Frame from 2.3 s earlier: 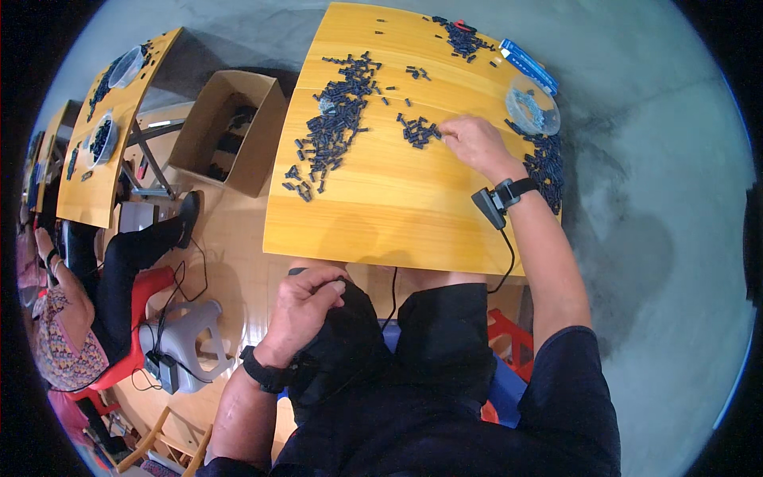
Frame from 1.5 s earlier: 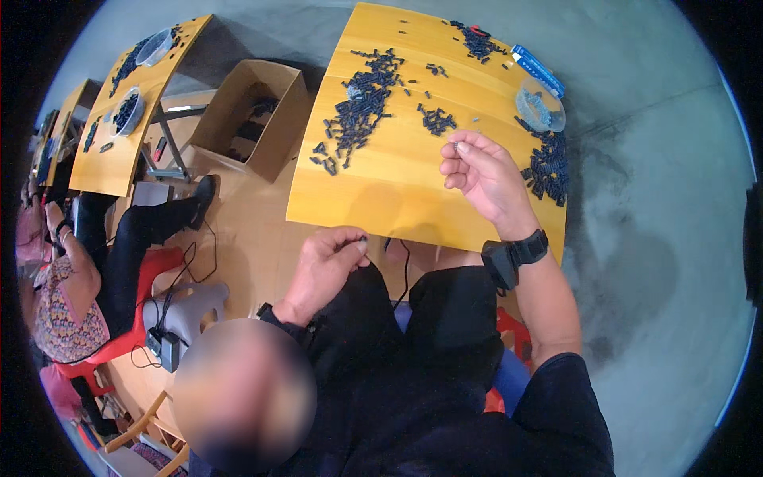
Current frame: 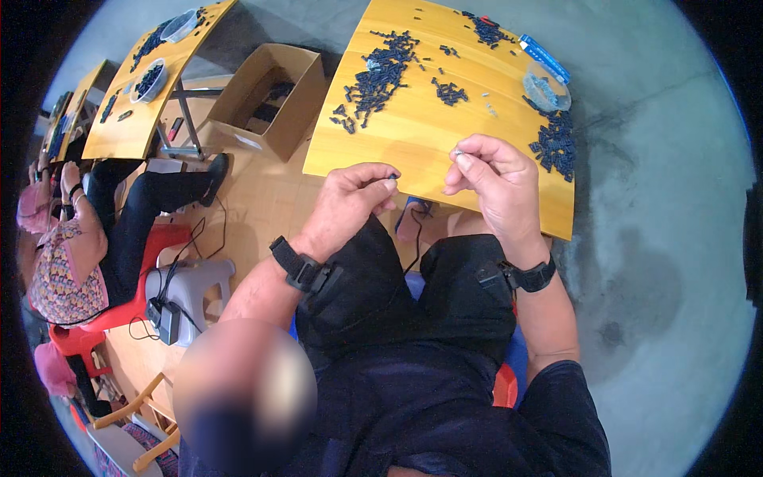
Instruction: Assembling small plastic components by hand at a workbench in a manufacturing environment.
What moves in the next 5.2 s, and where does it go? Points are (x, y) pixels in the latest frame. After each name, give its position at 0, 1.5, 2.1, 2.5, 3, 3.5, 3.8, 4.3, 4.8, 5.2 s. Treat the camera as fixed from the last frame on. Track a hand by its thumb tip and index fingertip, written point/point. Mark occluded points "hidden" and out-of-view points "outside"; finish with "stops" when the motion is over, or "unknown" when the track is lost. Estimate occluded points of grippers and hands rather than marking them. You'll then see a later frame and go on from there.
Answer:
small black plastic housing: (392, 176) (422, 189) (421, 196) (418, 190) (417, 188) (409, 190) (404, 192) (402, 195) stops
tiny translucent insert: (457, 151) (430, 189) (425, 196) (420, 191) (419, 190) hidden hidden hidden hidden hidden
left hand: (390, 183)/(396, 180) (419, 196)/(424, 195) (418, 199)/(423, 199) (418, 195)/(423, 194) (415, 193)/(423, 195) (413, 209)/(423, 209) (402, 196)/(408, 196) (401, 198)/(407, 202) (400, 204)/(405, 207) (398, 202)/(400, 206)
right hand: (464, 157)/(457, 147) (440, 194)/(435, 184) (436, 200)/(439, 198) (429, 195)/(430, 190) (428, 197)/(424, 189) (426, 214)/(424, 204) (446, 158)/(443, 160) (476, 114)/(474, 114) (468, 100)/(467, 100) (462, 106)/(460, 105)

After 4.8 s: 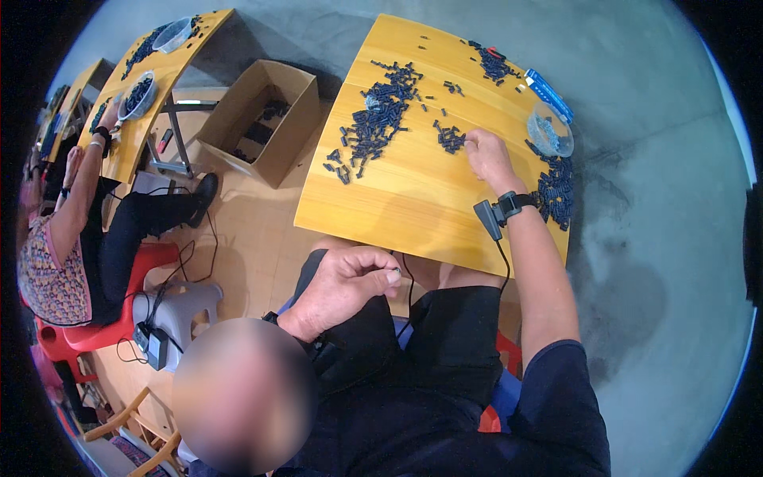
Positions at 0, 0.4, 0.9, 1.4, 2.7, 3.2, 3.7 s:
small black plastic housing: (397, 270) (394, 266) (392, 265) (393, 258) (418, 265) stops
small black plastic plug: hidden hidden hidden hidden (441, 264) (424, 265) (422, 265)
left hand: (396, 274)/(401, 276) (393, 270)/(396, 273) (391, 270)/(391, 272) (391, 262)/(395, 265) (413, 272)/(420, 269) stops
right hand: (469, 143)/(468, 143) (463, 151)/(461, 148) (463, 142)/(459, 137) (466, 144)/(466, 145) (455, 260)/(445, 255) (435, 263)/(426, 261) (433, 264)/(427, 261)

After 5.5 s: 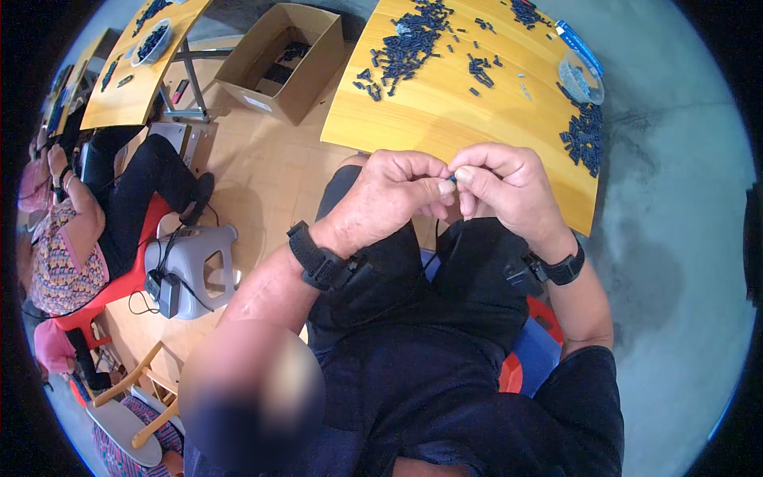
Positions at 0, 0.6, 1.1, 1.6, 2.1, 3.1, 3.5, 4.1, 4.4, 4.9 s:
small black plastic housing: (451, 179) (456, 181) (463, 169) (461, 190) (462, 193) (446, 186) (497, 155) hidden hidden hidden
small black plastic housing: (473, 91) (473, 91) (473, 91) (473, 91) (473, 91) (473, 91) (473, 91) (473, 91) (477, 90) (440, 136)
left hand: (450, 183)/(456, 187) (456, 187)/(462, 190) (457, 181)/(464, 173) (458, 197)/(471, 186) (461, 205)/(472, 198) (441, 193)/(447, 195) (416, 183)/(416, 161) (408, 183)/(405, 176) (405, 180)/(403, 173) (421, 160)/(426, 135)
right hand: (464, 168)/(452, 178) (466, 173)/(457, 178) (494, 141)/(459, 190) (474, 161)/(458, 211) (466, 168)/(464, 228) (466, 152)/(435, 216) (485, 158)/(492, 160) (494, 108)/(498, 105) (477, 98)/(481, 96) (453, 137)/(438, 147)

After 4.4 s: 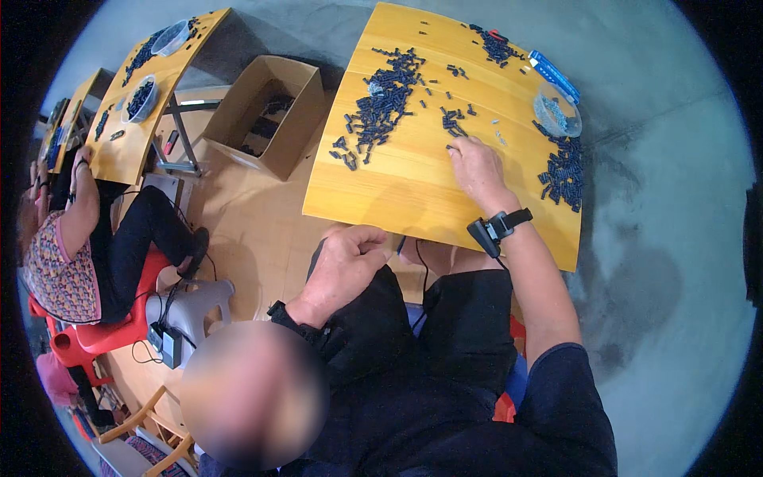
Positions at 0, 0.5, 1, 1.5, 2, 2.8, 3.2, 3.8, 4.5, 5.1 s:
small black plastic housing: (449, 147) (406, 218) (388, 227) (385, 224) (382, 232) (381, 238) stops
left hand: (383, 249)/(382, 241) (394, 234)/(397, 209) (389, 237)/(399, 218) (381, 231)/(387, 225) (380, 242)/(381, 232) (377, 246)/(380, 241) (377, 247)/(380, 242) stops
right hand: (452, 152)/(456, 149) (423, 208)/(410, 220) (406, 222)/(391, 237) (485, 155)/(481, 158) (504, 125)/(500, 120) (502, 132)/(501, 131) (507, 144)/(507, 145) (503, 131)/(506, 135) (501, 130)/(503, 134) (475, 124)/(476, 122)

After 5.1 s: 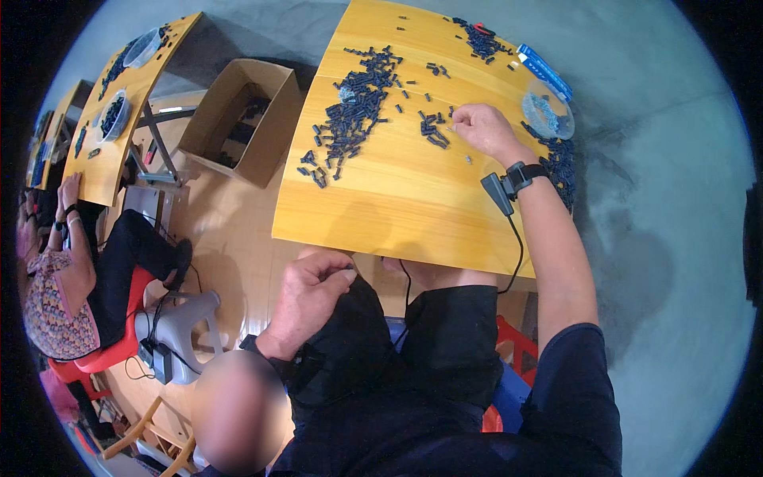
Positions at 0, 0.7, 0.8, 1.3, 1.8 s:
small black plastic housing: (352, 267) (351, 267) (355, 268) (367, 260) (381, 265)
tiny translucent insert: hidden (447, 129) (446, 133) (452, 143) (389, 268)
left hand: (348, 275)/(351, 267) (350, 278)/(351, 269) (350, 278)/(353, 269) (363, 267)/(370, 256) (373, 274)/(384, 264)
right hand: (458, 127)/(460, 125) (457, 135)/(455, 134) (455, 136)/(453, 135) (457, 142)/(454, 143) (404, 266)/(393, 265)

